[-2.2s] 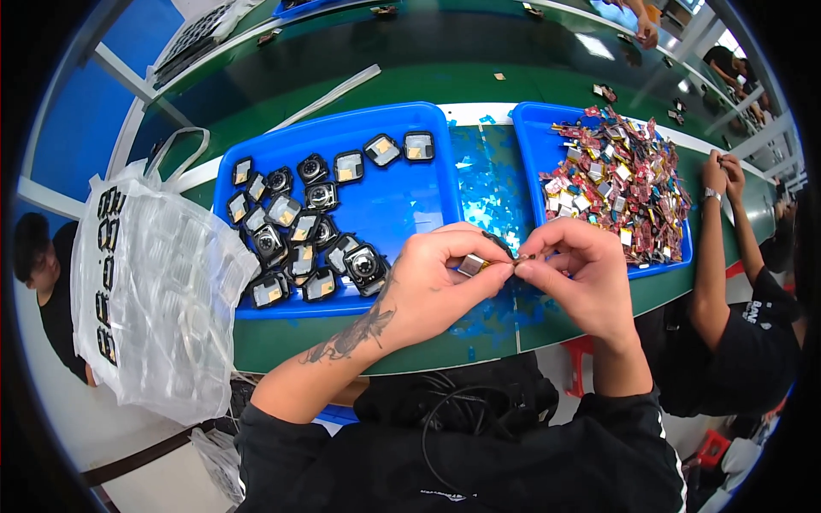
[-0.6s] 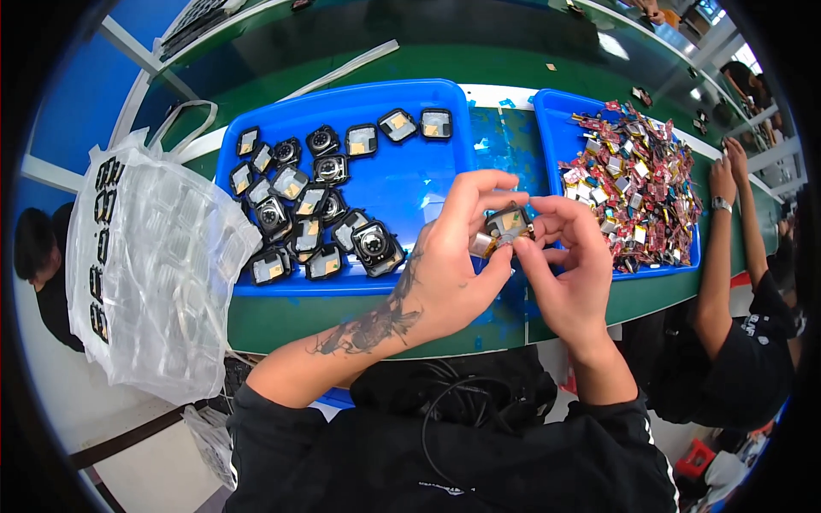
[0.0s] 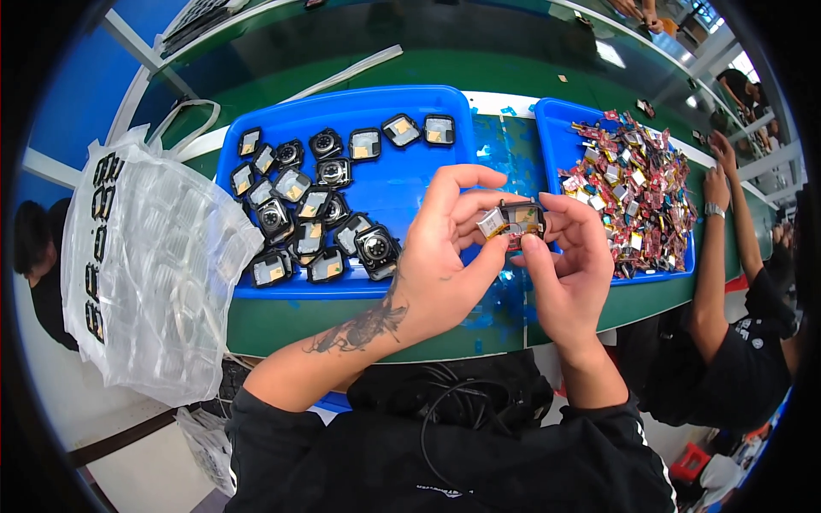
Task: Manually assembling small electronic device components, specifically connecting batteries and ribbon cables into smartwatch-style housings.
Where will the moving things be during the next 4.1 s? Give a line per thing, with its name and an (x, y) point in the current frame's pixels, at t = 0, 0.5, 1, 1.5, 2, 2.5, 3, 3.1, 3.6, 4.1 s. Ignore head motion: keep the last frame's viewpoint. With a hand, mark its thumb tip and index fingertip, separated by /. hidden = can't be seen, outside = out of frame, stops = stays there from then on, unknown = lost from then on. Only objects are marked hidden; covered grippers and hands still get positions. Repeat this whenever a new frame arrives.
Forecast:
black watch housing with attached board and battery: (517, 221) (509, 141) (565, 68) stops
black watch housing: (364, 145) (364, 145) (399, 158) (444, 177) (443, 185) (463, 201) (483, 185) (501, 207) (487, 205) (503, 225)
red circuit board with battery: hidden hidden hidden hidden hidden hidden (536, 275) (527, 256) (517, 233) (527, 246)
left hand: (508, 243)/(495, 179) (450, 172)/(437, 115) (396, 182)/(383, 150) (447, 161)/(446, 156) (448, 176)/(441, 163) (467, 185)/(465, 167) (517, 255)/(523, 216) (526, 274)/(532, 242) (514, 245)/(515, 232) (520, 254)/(527, 245)
right hand: (524, 239)/(544, 194) (533, 145)/(532, 107) (531, 71)/(539, 65) (585, 137)/(590, 132) (572, 148)/(575, 146) (599, 190)/(604, 185) (576, 235)/(576, 219) (555, 244)/(561, 229) (529, 222)/(540, 219) (541, 242)/(535, 221)

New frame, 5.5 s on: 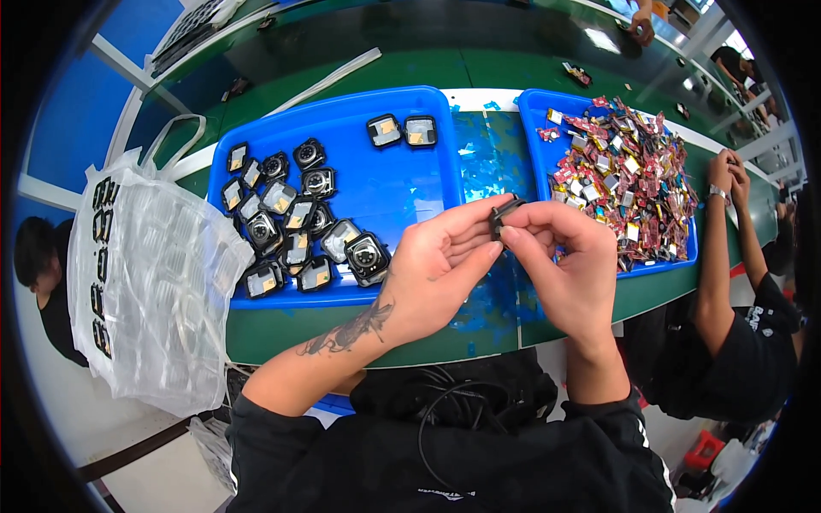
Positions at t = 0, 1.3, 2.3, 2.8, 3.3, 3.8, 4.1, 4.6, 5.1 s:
black watch housing: (507, 215) (512, 236) (502, 237) (425, 231) (486, 45) stops
red circuit board with battery: (508, 244) (525, 272) (480, 253) (408, 242) (464, 45) (472, 45) stops
black watch housing: (318, 182) (318, 182) (318, 182) (318, 182) (345, 168) (391, 147) (441, 175) (456, 195) (464, 203)
red circuit board with battery: (552, 126) (552, 126) (552, 126) (552, 126) (552, 126) (552, 126) (566, 124) (488, 239) (498, 243)
left hand: (496, 249)/(505, 198) (494, 271)/(509, 249) (503, 257)/(508, 202) (493, 240)/(498, 202) (345, 198)/(325, 156) (370, 140)/(409, 122) (418, 159)/(454, 148) (497, 241)/(496, 234) (502, 249)/(502, 243)
right hand: (510, 231)/(512, 222) (542, 261)/(541, 250) (522, 247)/(545, 202) (508, 239)/(523, 193) (478, 68)/(490, 51) (556, 126)/(555, 117) (569, 127)/(572, 120) (506, 220)/(492, 214) (512, 213)/(521, 206)

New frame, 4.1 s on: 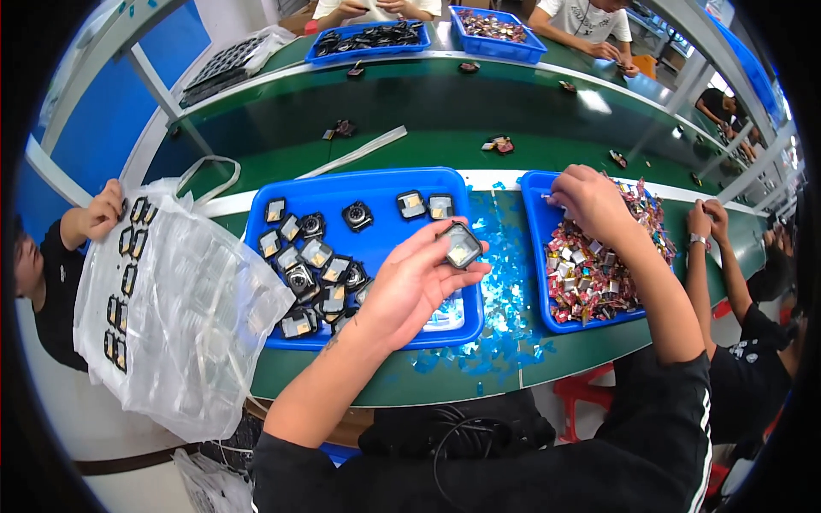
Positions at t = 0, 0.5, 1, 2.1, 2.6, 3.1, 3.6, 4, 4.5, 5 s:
black watch housing: (459, 245) (472, 260) (476, 266) (485, 276) (459, 268) (495, 273) (495, 268) (487, 273) (508, 284) (507, 272)
red circuit board with battery: (554, 199) (495, 293) (502, 296) (511, 295) (515, 324) (499, 298) (503, 299) (506, 300) (505, 312) hidden
left hand: (440, 232)/(466, 223) (501, 296)/(500, 291) (504, 302)/(503, 298) (503, 307)/(505, 301) (470, 261)/(463, 238) (488, 280)/(481, 262) (496, 286)/(494, 256) (482, 276)/(486, 253) (501, 299)/(502, 272) (500, 292)/(502, 261)
right hand: (557, 200)/(559, 194) (508, 279)/(497, 275) (512, 274)/(519, 268) (515, 295)/(507, 269) (523, 319)/(518, 306) (508, 285)/(509, 267) (511, 284)/(514, 269) (523, 299)/(521, 286) (529, 282)/(532, 264) (516, 292)/(517, 277)

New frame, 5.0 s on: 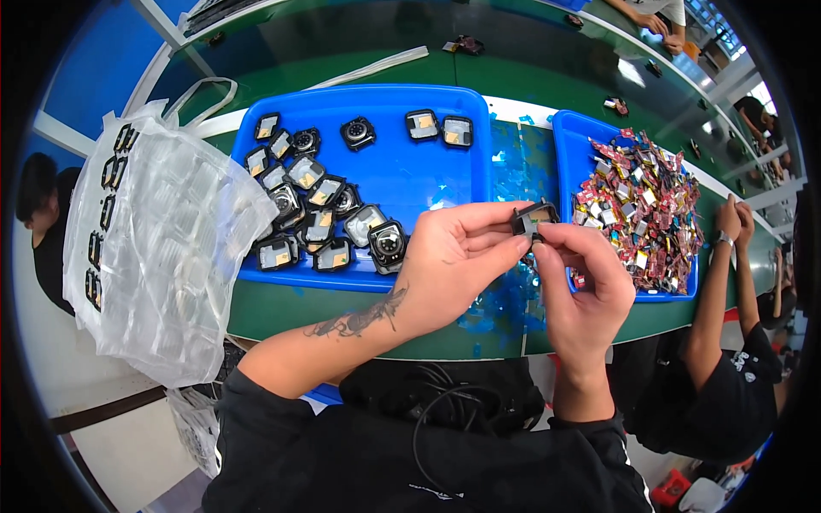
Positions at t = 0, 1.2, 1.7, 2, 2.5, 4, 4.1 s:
black watch housing: (536, 221) (563, 229) (572, 230) (548, 198) (554, 229) (545, 241) (542, 243)
red circuit board with battery: hidden hidden (554, 266) (554, 253) (562, 262) (524, 250) (520, 252)
left hand: (523, 243)/(530, 207) (522, 263)/(537, 220) (516, 246)/(528, 205) (501, 228)/(521, 179) (509, 257)/(537, 236) (523, 262)/(532, 195) (524, 262)/(529, 194)
right hand: (541, 247)/(546, 229) (536, 252)/(549, 251) (525, 261)/(573, 232) (515, 260)/(534, 251) (555, 275)/(563, 250) (532, 261)/(559, 230) (529, 261)/(554, 230)

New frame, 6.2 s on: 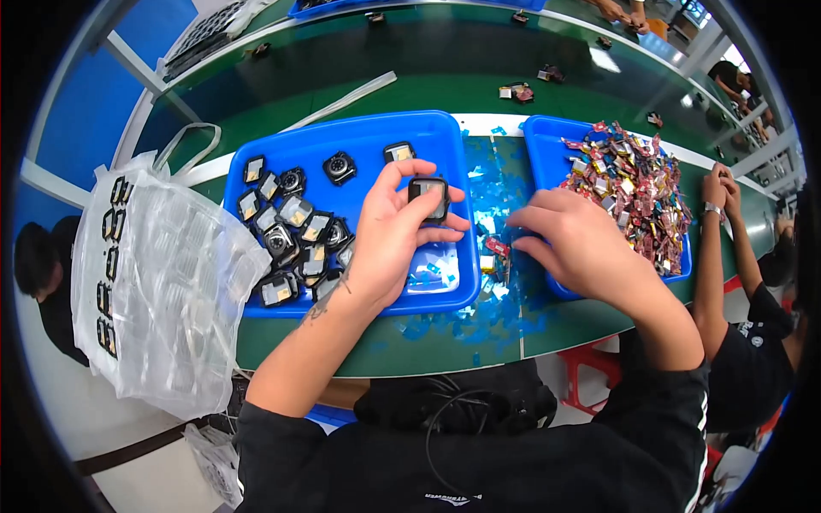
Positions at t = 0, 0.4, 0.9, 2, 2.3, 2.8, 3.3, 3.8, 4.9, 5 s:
black watch housing: (427, 200) (446, 188) (474, 217) (465, 221) (467, 226) (472, 237) (498, 221) (503, 228) (511, 232) (516, 238)
red circuit board with battery: (496, 255) (523, 246) (501, 261) (501, 261) (502, 261) (502, 264) (504, 265) (507, 269) (508, 272) (509, 275)
left hand: (435, 187)/(434, 177) (481, 226)/(485, 206) (501, 248)/(502, 238) (495, 250)/(498, 243) (497, 251)/(499, 245) (497, 252)/(508, 237) (491, 244)/(504, 197) (497, 250)/(503, 204) (495, 262)/(506, 213) (492, 264)/(504, 219)
right hand: (525, 243)/(522, 228) (522, 233)/(528, 223) (512, 229)/(516, 221) (514, 233)/(521, 227) (517, 242)/(518, 242) (517, 244)/(516, 227) (508, 242)/(507, 222) (515, 236)/(518, 226) (511, 250)/(522, 244) (512, 250)/(543, 255)

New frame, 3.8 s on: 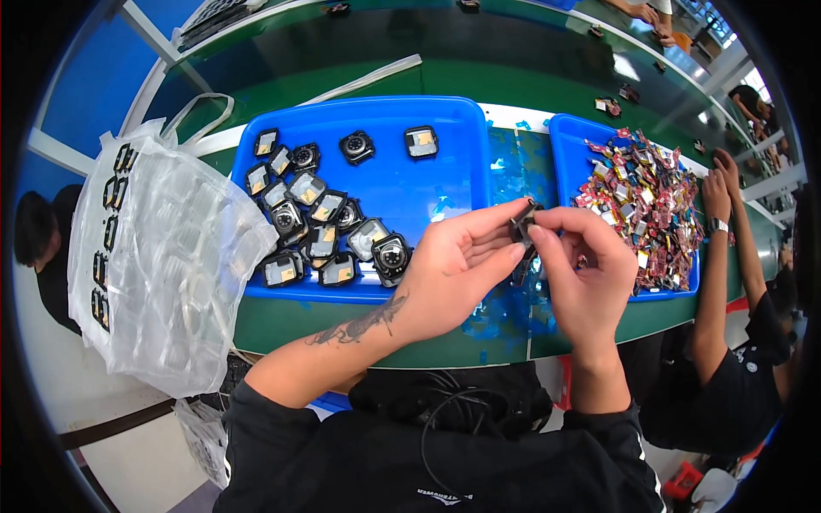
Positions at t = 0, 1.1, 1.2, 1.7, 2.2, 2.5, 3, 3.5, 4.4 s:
black watch housing: (526, 224) (532, 230) (537, 236) (539, 234) (534, 223) (529, 251) (526, 255) (532, 254) (536, 82)
red circuit board with battery: (526, 267) (526, 270) (527, 274) (523, 274) (541, 289) (541, 276) (536, 294) (534, 278) (519, 80)
left hand: (517, 247)/(526, 200) (513, 259)/(529, 209) (510, 260)/(526, 215) (513, 251)/(532, 204) (509, 255)/(545, 232) (515, 273)/(535, 255) (515, 286)/(527, 266) (525, 280)/(544, 239) (451, 181)/(428, 130)
right hand: (537, 234)/(542, 224) (531, 248)/(543, 243) (532, 248)/(563, 256) (523, 269)/(566, 239) (539, 272)/(554, 268) (551, 288)/(557, 265) (555, 292)/(560, 278) (544, 271)/(571, 251) (533, 92)/(542, 70)

